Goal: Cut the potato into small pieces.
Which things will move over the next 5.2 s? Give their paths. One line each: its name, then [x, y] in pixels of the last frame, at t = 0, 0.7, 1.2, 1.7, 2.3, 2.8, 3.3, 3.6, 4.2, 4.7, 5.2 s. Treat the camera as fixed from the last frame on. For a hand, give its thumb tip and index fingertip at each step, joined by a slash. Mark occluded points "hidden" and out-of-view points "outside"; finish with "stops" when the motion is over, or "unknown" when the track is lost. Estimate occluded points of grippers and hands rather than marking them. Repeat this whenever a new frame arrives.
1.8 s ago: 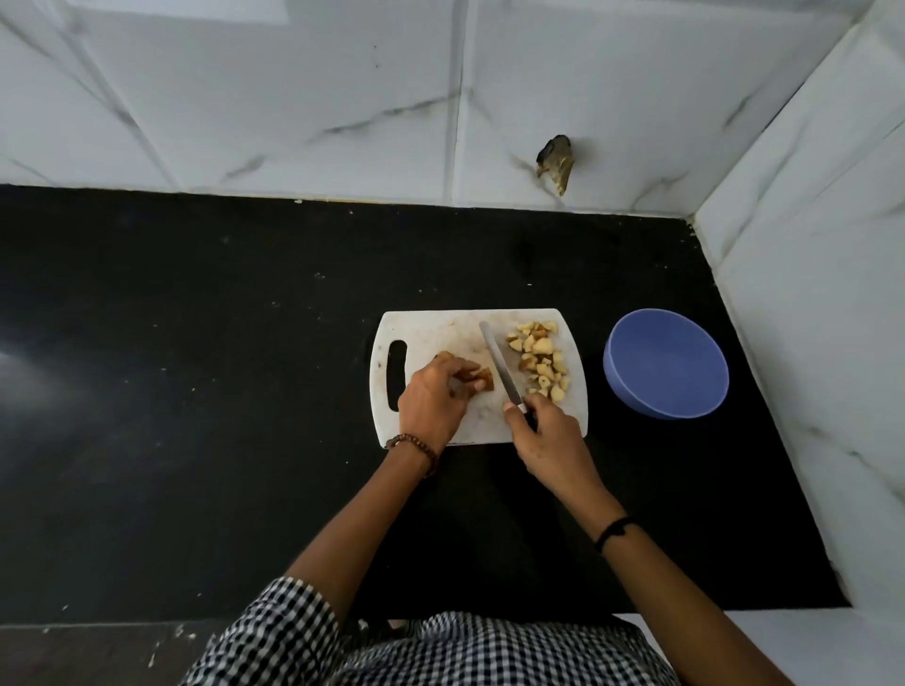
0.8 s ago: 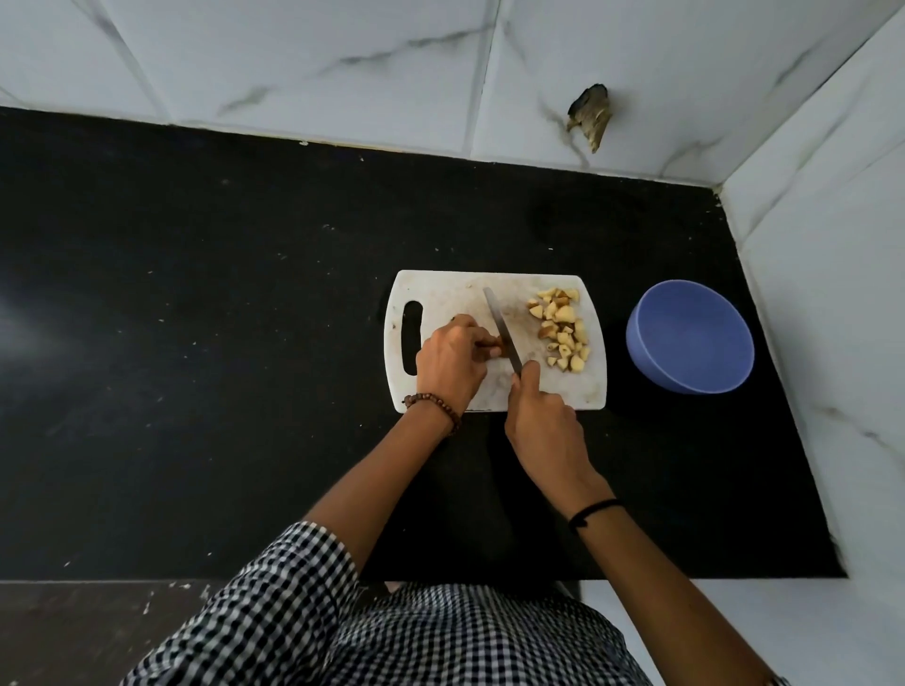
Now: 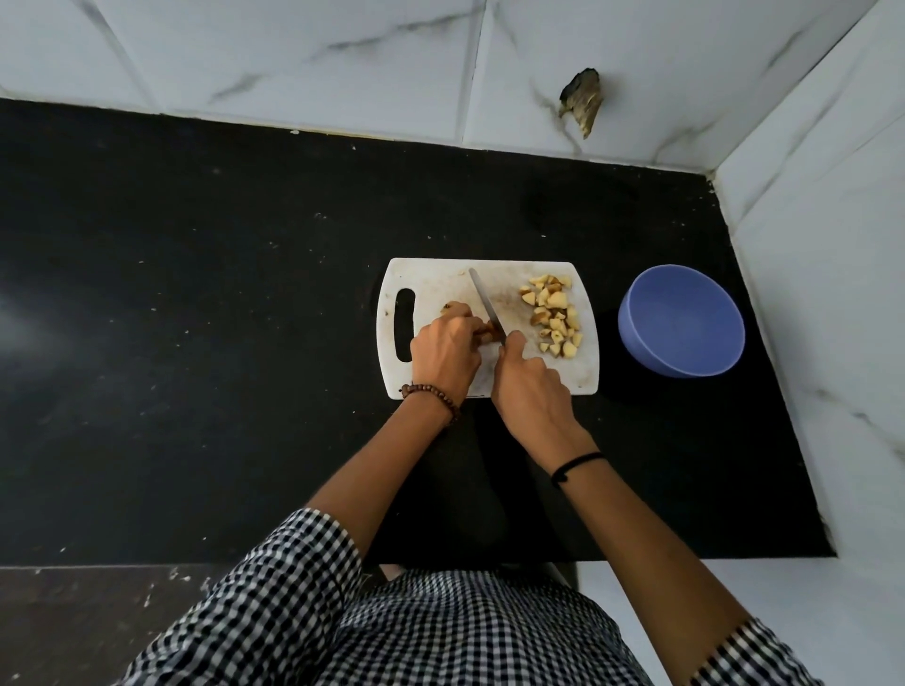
kitchen knife with black handle: [499, 330] [515, 382] [541, 420] [550, 377] [529, 361] [521, 363] [514, 351] [507, 338] [506, 382] [534, 419] [541, 367]
left hand: [473, 334]/[481, 330] [483, 335]/[481, 328] [490, 335]/[481, 323] [507, 333]/[495, 324] [506, 327]/[498, 321] [496, 330]/[491, 325] [490, 330]/[492, 327] [492, 332]/[495, 327] [490, 324]/[483, 323] [483, 332]/[492, 323] [479, 345]/[482, 328]
right hand: [503, 364]/[509, 342] [513, 407]/[520, 393] [534, 431]/[540, 440] [542, 386]/[540, 402] [523, 369]/[517, 391] [515, 373]/[509, 392] [506, 364]/[504, 380] [495, 347]/[499, 360] [498, 400]/[502, 412] [528, 428]/[527, 447] [518, 362]/[522, 383]

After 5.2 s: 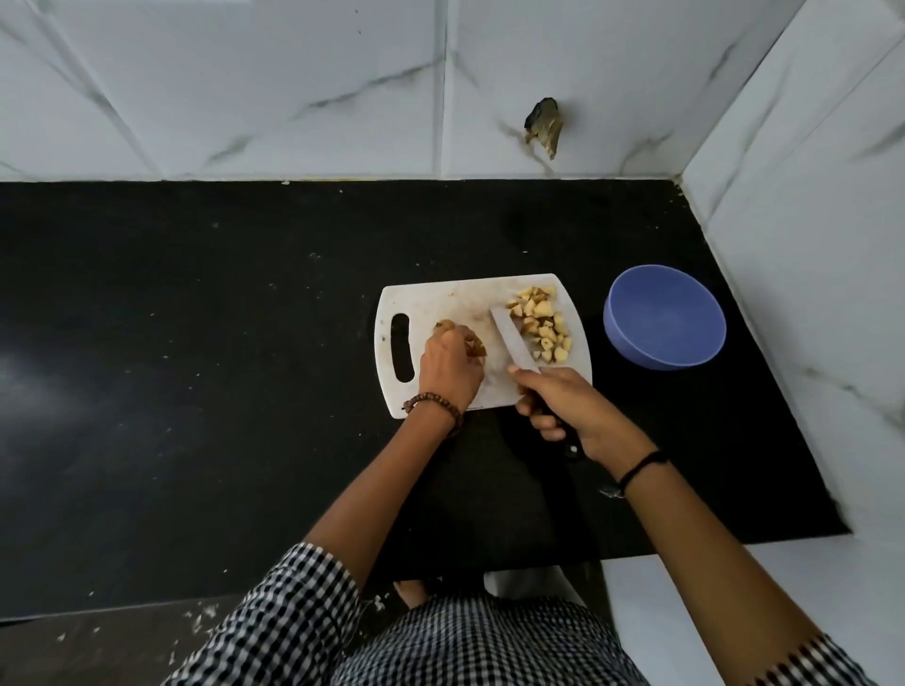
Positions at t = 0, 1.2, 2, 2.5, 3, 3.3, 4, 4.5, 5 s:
kitchen knife with black handle: [532, 372] [507, 313] [495, 366] [485, 372] [470, 347] [482, 373] [522, 413] [503, 319] [504, 317]
left hand: [474, 358]/[474, 342] [469, 328]/[465, 307] [466, 354]/[466, 346] [461, 356]/[463, 351] [460, 357]/[460, 353] [456, 356]/[459, 354] [453, 355]/[458, 341] [444, 354]/[474, 336] [467, 358]/[464, 337]
right hand: [509, 369]/[516, 389] [498, 325]/[501, 318] [492, 376]/[490, 388] [479, 394]/[489, 388] [466, 374]/[472, 354] [479, 397]/[485, 389] [513, 424]/[518, 436] [474, 362]/[506, 325] [490, 352]/[504, 329]

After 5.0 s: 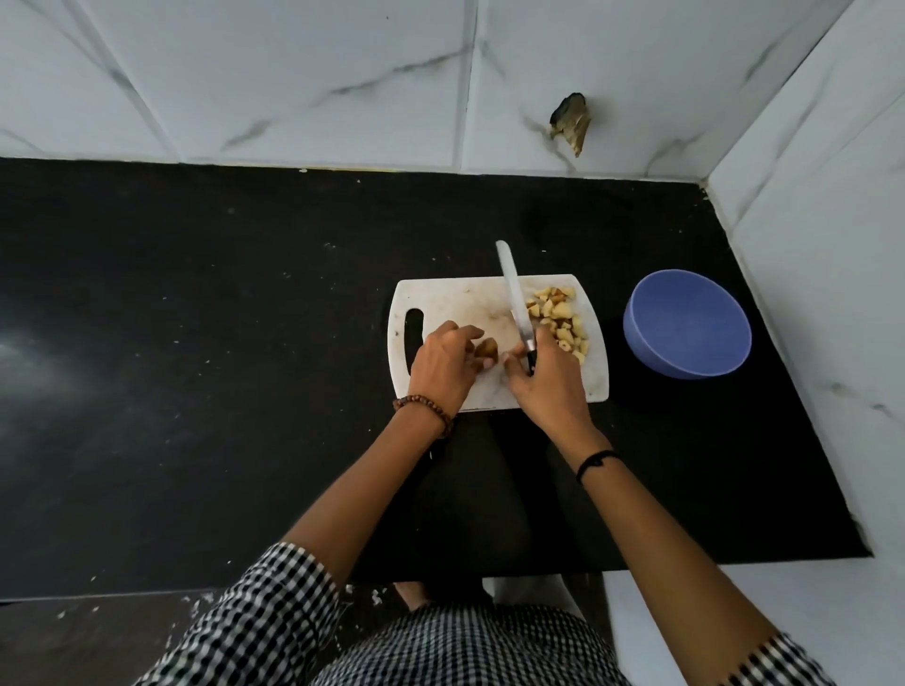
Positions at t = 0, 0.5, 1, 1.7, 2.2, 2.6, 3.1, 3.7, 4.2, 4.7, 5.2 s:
kitchen knife with black handle: [522, 317] [509, 375] [499, 358] [505, 389] [516, 422] [531, 422] [507, 384] [495, 364] [507, 402] [527, 445] [550, 348]
left hand: [482, 357]/[479, 335] [484, 353]/[479, 347] [476, 349]/[478, 348] [477, 350]/[476, 346] [481, 350]/[476, 343] [478, 355]/[479, 355] [474, 356]/[472, 350] [471, 356]/[470, 356] [472, 358]/[470, 356] [474, 356]/[472, 346] [507, 341]/[490, 329]
right hand: [506, 352]/[520, 329] [505, 387]/[509, 402] [493, 383]/[501, 377] [500, 410]/[509, 405] [509, 444]/[519, 441] [521, 439]/[527, 449] [501, 399]/[507, 405] [490, 392]/[496, 386] [504, 428]/[511, 421] [519, 455]/[525, 470] [529, 372]/[542, 370]

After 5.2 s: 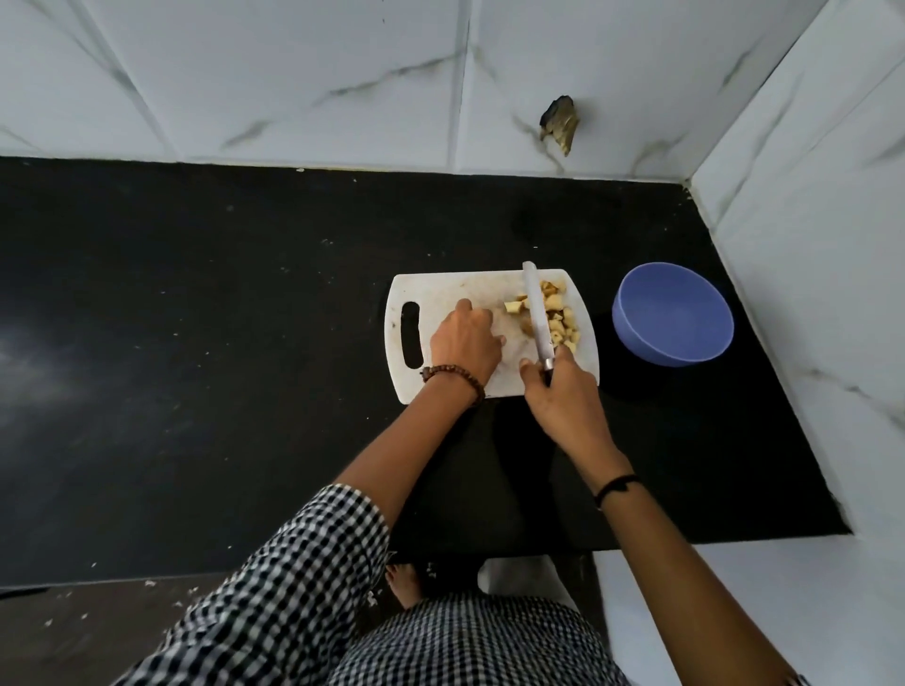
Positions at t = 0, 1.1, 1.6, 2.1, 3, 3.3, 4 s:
kitchen knife with black handle: [543, 337] [493, 301] [477, 298] [499, 304] [510, 305] [506, 305] [531, 301]
brown-skinned potato chunk: hidden [457, 342] [455, 344] [452, 342] [466, 339] [469, 340] [497, 338]
left hand: [502, 332]/[485, 321] [453, 324]/[455, 321] [450, 337]/[459, 324] [430, 330]/[438, 318] [432, 333]/[431, 316] [463, 356]/[465, 325] [494, 355]/[495, 325]
right hand: [523, 359]/[535, 358] [468, 328]/[487, 322] [457, 335]/[475, 325] [482, 341]/[491, 322] [479, 346]/[501, 325] [484, 345]/[500, 323] [513, 346]/[527, 314]

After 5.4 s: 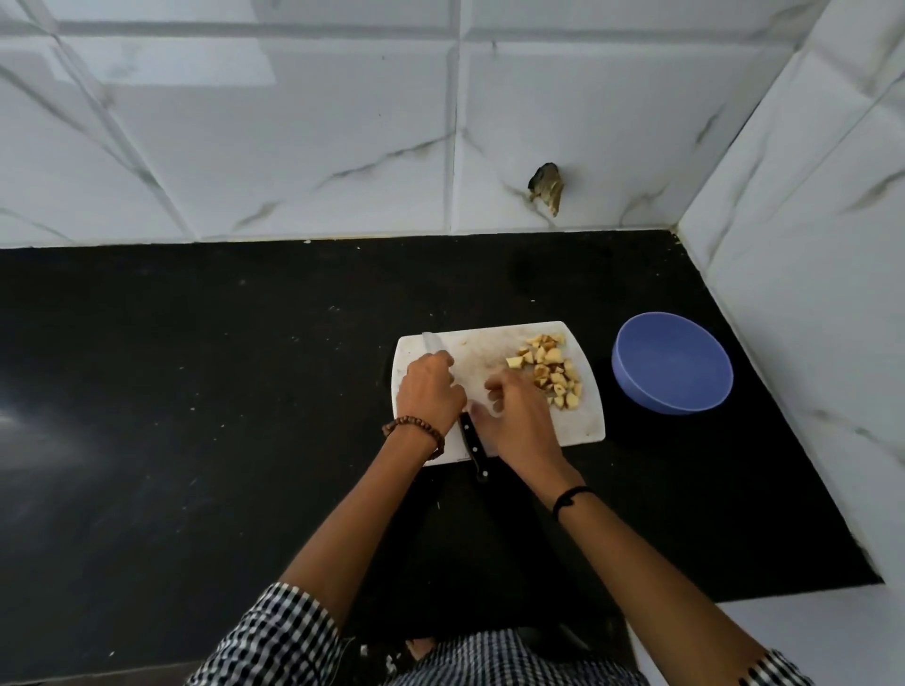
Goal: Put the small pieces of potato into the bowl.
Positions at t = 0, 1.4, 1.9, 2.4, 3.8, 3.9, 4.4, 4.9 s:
pile of diced potato pieces: [549, 369] [544, 371] [549, 358] [643, 325] [664, 376] stops
small handful of diced potato: hidden hidden [538, 391] hidden [539, 367] [536, 371] stops
left hand: [453, 385]/[449, 360] [539, 396]/[537, 353] [543, 380]/[544, 350] [630, 348]/[635, 322] [528, 384]/[519, 337] [529, 405]/[516, 351] [524, 403]/[516, 353] [530, 391]/[526, 353]
right hand: [471, 397]/[485, 381] [539, 403]/[541, 343] [551, 381]/[550, 339] [636, 354]/[638, 313] [546, 363]/[536, 335] [544, 372]/[533, 350] [563, 400]/[571, 373] [536, 394]/[545, 358]

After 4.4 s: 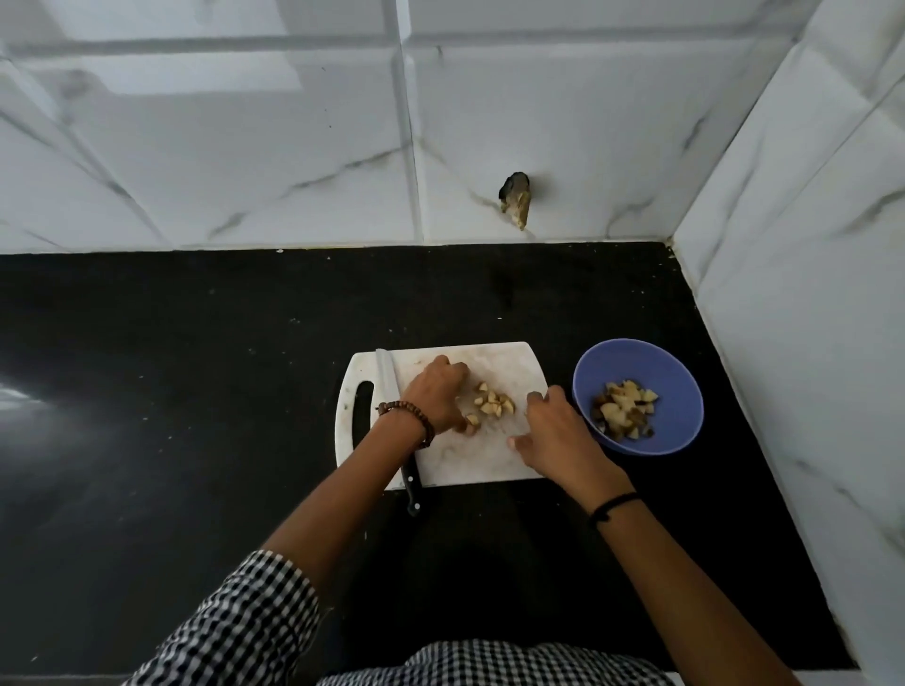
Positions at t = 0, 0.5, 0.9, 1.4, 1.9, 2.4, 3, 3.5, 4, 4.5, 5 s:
small handful of diced potato: [489, 405] [488, 403] [488, 401] [489, 396] [599, 359] [621, 408] stops
left hand: [470, 431]/[469, 376] [477, 419]/[479, 376] [481, 399]/[482, 386] [480, 408]/[488, 384] [596, 368]/[601, 346] [611, 379]/[620, 365] [435, 376]/[427, 348] [460, 397]/[477, 367] [453, 389]/[463, 373] [472, 399]/[486, 387] [488, 399]/[499, 386]
right hand: [509, 431]/[524, 401] [480, 423]/[498, 383] [474, 417]/[488, 384] [480, 416]/[491, 388] [600, 375]/[603, 357] [631, 374]/[628, 362] [495, 379]/[486, 374] [502, 387]/[492, 377] [493, 403]/[491, 400] [504, 421]/[501, 409] [504, 420]/[512, 410]

